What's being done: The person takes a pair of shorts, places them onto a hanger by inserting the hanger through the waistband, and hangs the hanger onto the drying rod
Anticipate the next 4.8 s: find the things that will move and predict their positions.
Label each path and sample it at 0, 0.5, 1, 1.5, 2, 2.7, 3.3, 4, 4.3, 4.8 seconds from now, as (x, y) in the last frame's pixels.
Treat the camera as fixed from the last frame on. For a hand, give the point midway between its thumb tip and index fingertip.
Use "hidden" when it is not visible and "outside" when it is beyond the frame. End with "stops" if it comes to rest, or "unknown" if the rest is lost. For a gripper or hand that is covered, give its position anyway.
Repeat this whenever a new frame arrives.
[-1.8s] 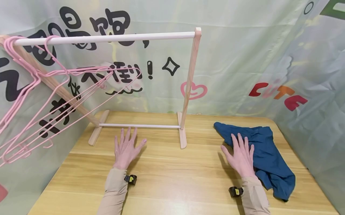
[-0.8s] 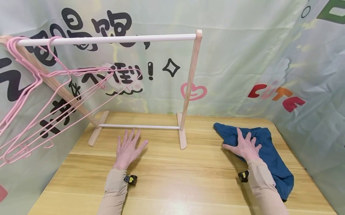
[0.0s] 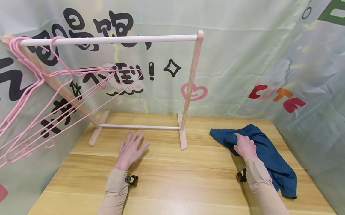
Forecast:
dark blue shorts with white drawstring: (261, 150) (254, 149) (235, 151) (226, 151) (221, 153) (218, 153) (215, 146) (216, 142) (206, 135) (198, 116)
right hand: (239, 140) (237, 140) (224, 141) (221, 142) (223, 145) (230, 139) (244, 126) (253, 113) (253, 105) (255, 90)

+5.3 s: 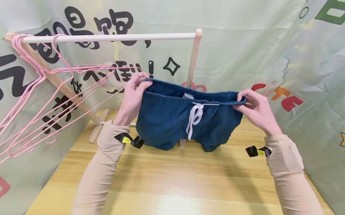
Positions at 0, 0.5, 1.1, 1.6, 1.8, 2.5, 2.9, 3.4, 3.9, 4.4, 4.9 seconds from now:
dark blue shorts with white drawstring: (189, 118) (181, 136) (180, 144) (181, 153) stops
left hand: (153, 78) (152, 104) (151, 117) (146, 132) (145, 133) (148, 133) (146, 133) (145, 132) (131, 123) (73, 101) (59, 95)
right hand: (240, 102) (223, 123) (220, 134) (218, 143) (217, 144) (218, 146) (220, 147) (216, 146) (214, 146) (213, 146) (215, 143)

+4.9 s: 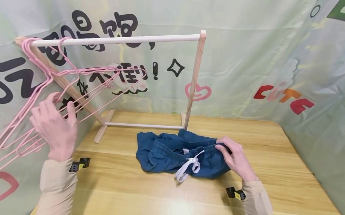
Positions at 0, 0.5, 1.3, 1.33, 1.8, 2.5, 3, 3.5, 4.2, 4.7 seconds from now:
pink clothes hanger: (78, 75) (79, 75) (69, 75) (69, 75) (85, 88) (120, 107) (138, 114) (149, 117) (175, 125) (189, 130)
left hand: (64, 96) (63, 97) (54, 98) (54, 99) (63, 106) (100, 116) (116, 118) (128, 120) (153, 125) (167, 130)

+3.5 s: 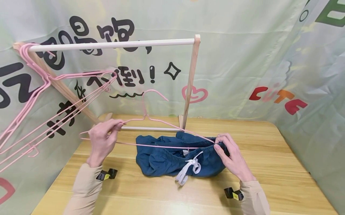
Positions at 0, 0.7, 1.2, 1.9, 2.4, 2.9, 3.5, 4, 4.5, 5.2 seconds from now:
dark blue shorts with white drawstring: (181, 156) (180, 157) (182, 157) (190, 158) (194, 159) (197, 160) stops
pink clothes hanger: (147, 119) (172, 127) (186, 131) (197, 136) (210, 140) (213, 141) (224, 137) (228, 136) (230, 136) (231, 137)
left hand: (125, 123) (151, 127) (164, 131) (176, 136) (187, 139) (191, 138) (190, 157) (182, 158) (169, 156) (159, 143)
right hand: (218, 146) (217, 143) (217, 143) (218, 141) (215, 143) (215, 142) (225, 138) (230, 136) (232, 137) (233, 137)

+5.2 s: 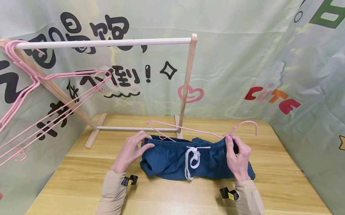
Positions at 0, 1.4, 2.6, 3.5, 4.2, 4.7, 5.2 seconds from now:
dark blue shorts with white drawstring: (194, 160) (193, 157) (194, 158) (187, 158) (180, 148) (178, 145) (175, 142)
pink clothes hanger: (227, 137) (227, 138) (210, 142) (203, 140) (181, 125) (170, 116) (162, 111)
left hand: (155, 144) (146, 136) (169, 138) (167, 145) (145, 133) (136, 128) (129, 126)
right hand: (230, 137) (229, 139) (213, 143) (212, 138) (229, 136) (240, 132) (246, 136)

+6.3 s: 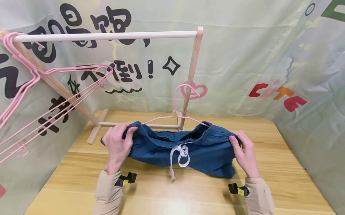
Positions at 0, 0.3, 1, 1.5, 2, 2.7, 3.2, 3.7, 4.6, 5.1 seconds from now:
dark blue shorts with white drawstring: (177, 149) (174, 148) (165, 145) (160, 144) (157, 143) (156, 142) (146, 139) (130, 135) (107, 125) (97, 117)
pink clothes hanger: (175, 116) (171, 113) (164, 111) (159, 109) (155, 108) (154, 107) (144, 104) (125, 97) (93, 73) (83, 67)
left hand: (137, 125) (133, 123) (125, 123) (121, 122) (118, 122) (117, 122) (104, 121) (81, 118) (51, 108) (41, 103)
right hand: (233, 135) (234, 135) (221, 119) (201, 92) (190, 79) stops

